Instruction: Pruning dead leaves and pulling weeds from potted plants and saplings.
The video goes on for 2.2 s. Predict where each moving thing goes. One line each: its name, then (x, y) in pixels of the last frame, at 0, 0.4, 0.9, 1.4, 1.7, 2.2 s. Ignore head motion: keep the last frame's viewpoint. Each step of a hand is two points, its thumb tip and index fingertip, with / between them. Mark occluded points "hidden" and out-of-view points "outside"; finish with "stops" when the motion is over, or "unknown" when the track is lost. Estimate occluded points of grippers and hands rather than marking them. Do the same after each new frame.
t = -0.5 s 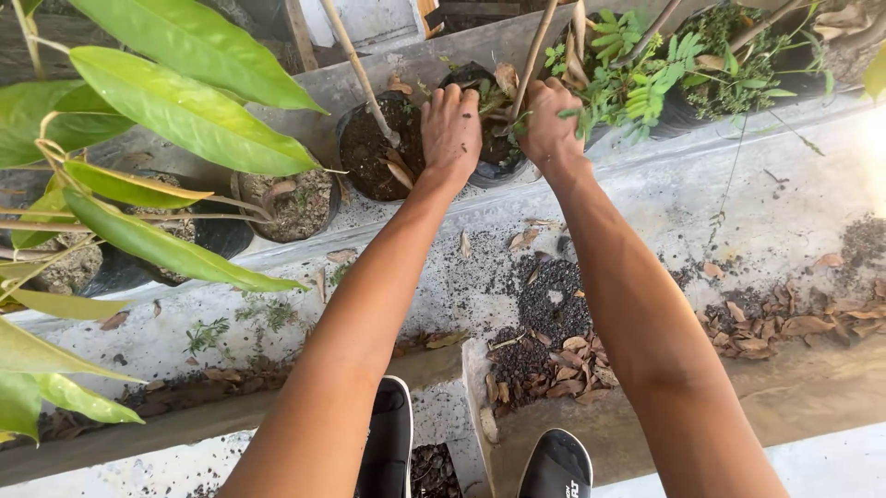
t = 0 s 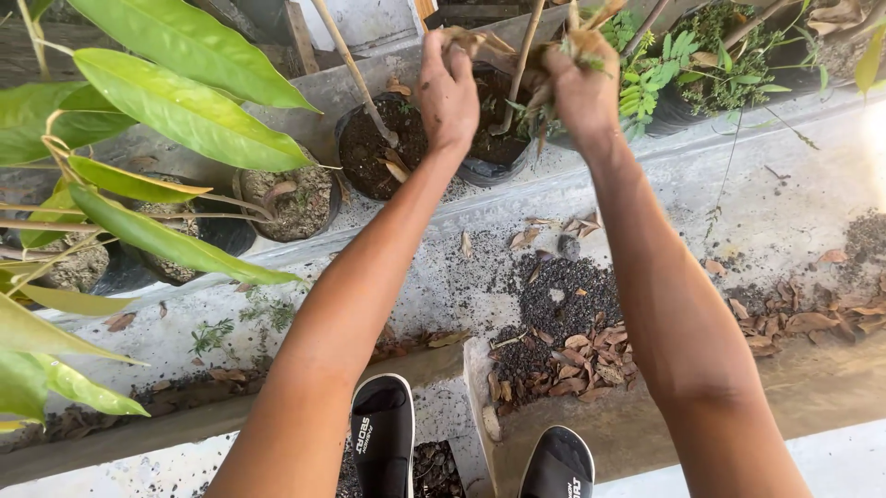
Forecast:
bunch of weeds and dry leaves: (579, 55) (507, 131) (550, 157) (540, 170) (558, 135) (542, 165)
small clump of dry brown leaves: (473, 41) (473, 89) (458, 71) (464, 99) (454, 84) (486, 96)
left hand: (457, 47)/(457, 39) (461, 110)/(461, 67) (449, 85)/(442, 79) (445, 130)/(442, 126) (455, 101)/(444, 97) (460, 105)/(461, 93)
right hand: (548, 58)/(543, 60) (511, 141)/(525, 135) (523, 153)/(528, 152) (528, 168)/(530, 138) (545, 130)/(557, 107) (534, 162)/(546, 136)

